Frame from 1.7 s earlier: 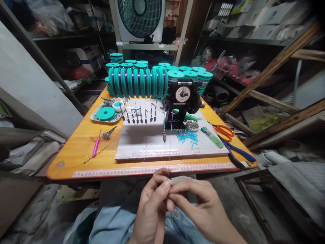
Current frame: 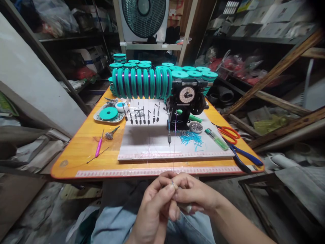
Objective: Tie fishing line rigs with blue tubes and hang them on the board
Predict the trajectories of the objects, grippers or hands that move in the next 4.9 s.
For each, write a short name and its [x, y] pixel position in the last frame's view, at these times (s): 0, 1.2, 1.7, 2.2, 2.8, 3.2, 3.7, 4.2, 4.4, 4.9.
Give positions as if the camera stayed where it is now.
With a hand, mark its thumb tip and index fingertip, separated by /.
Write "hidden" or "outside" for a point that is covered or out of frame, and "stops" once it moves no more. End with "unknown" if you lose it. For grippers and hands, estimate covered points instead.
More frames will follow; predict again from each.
fishing line rig with dark sinker: [169, 138] [166, 139] [162, 140] [152, 142] [152, 138] [154, 141] [155, 146] [155, 145] [154, 147] hidden
left hand: [178, 184]/[175, 190] [165, 182]/[166, 191] [159, 184]/[153, 192] [143, 193]/[134, 199] [143, 182]/[141, 191] [146, 186]/[145, 194] [153, 186]/[152, 194] [153, 183]/[153, 191] [152, 186]/[150, 196] [161, 192]/[154, 191]
right hand: [172, 194]/[170, 211] [179, 191]/[169, 182] [171, 178]/[166, 177] unknown

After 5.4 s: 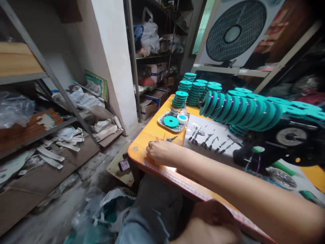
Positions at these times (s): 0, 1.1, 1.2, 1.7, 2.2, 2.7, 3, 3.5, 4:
thin metal threading needle: hidden [244, 240] outside [235, 236] [233, 234] [224, 224] [221, 221] outside [226, 232]
fishing line rig with dark sinker: hidden [243, 178] [238, 176] [237, 176] [236, 176] [234, 173] [238, 176] [242, 178] [239, 171]
left hand: outside/[234, 230] [237, 218]/[232, 219] [236, 217]/[229, 216] [232, 215]/[229, 216] [231, 217]/[229, 217] [229, 213]/[223, 219] [233, 211]/[224, 217] [238, 214]/[226, 221] [239, 203]/[225, 209]
right hand: [152, 156]/[153, 157] outside outside outside outside outside [240, 237]/outside [244, 209]/[234, 208] [261, 194]/[249, 194]

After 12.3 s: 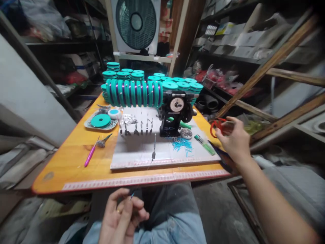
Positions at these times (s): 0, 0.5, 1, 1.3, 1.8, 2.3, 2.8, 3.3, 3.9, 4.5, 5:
orange-handled scissors: [218, 127] [156, 224] [157, 225] [158, 226] [213, 139] stops
fishing line rig with dark sinker: [153, 155] [150, 156] [146, 156] [153, 157] [155, 155] [152, 149] [150, 143] [149, 158] [152, 155] [144, 151] [142, 150]
left hand: [138, 198]/[129, 192] [137, 198]/[140, 203] [140, 200]/[142, 203] [139, 200]/[141, 203] [142, 197]/[144, 198] [142, 191]/[143, 190] [97, 168]/[98, 164] [159, 196]/[168, 203] [164, 210]/[172, 208] [145, 192]/[150, 194] [141, 183]/[143, 183]
right hand: [215, 132]/[223, 119] [161, 223]/[150, 203] [162, 223]/[151, 204] [161, 224]/[149, 205] [212, 138]/[209, 135] [155, 128]/[153, 117] [151, 123]/[153, 128] [154, 147]/[149, 136] [170, 214]/[169, 224] [166, 134]/[165, 136] [163, 133]/[164, 135]

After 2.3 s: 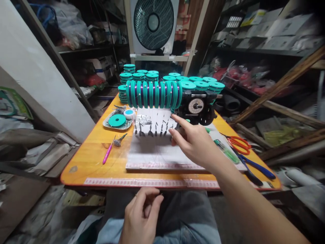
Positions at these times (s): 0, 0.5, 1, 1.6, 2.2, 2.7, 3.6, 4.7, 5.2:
fishing line rig with dark sinker: [169, 152] [167, 145] [168, 162] [167, 158] [160, 153] [157, 152] [162, 145] stops
left hand: [158, 195]/[158, 194] [114, 166]/[115, 162] [177, 204]/[186, 212] [182, 220]/[191, 218] [161, 196]/[167, 199] [157, 187]/[160, 187] [162, 164]/[164, 164] [162, 167]/[164, 167] [162, 168]/[162, 163]
right hand: [173, 130]/[170, 118] [169, 125]/[170, 130] [175, 151]/[167, 138] [188, 224]/[187, 235] [182, 136]/[180, 138] [179, 135]/[179, 137] [168, 163]/[166, 166] [168, 166]/[166, 167] [168, 166]/[166, 171]

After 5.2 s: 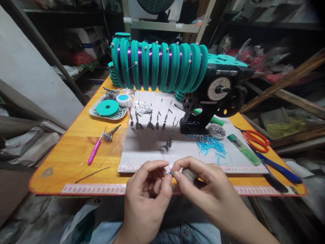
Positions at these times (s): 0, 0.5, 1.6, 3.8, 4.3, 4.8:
small dark swivel connector: [171, 173] [171, 175] [170, 173] hidden hidden [175, 164]
left hand: [167, 175]/[167, 169] [167, 174]/[169, 182] [165, 172]/[171, 178] unknown
right hand: [175, 174]/[172, 179] [171, 173]/[172, 183] [173, 174]/[172, 177] [213, 174]/[203, 161] [215, 146]/[210, 144] [224, 146]/[220, 147]

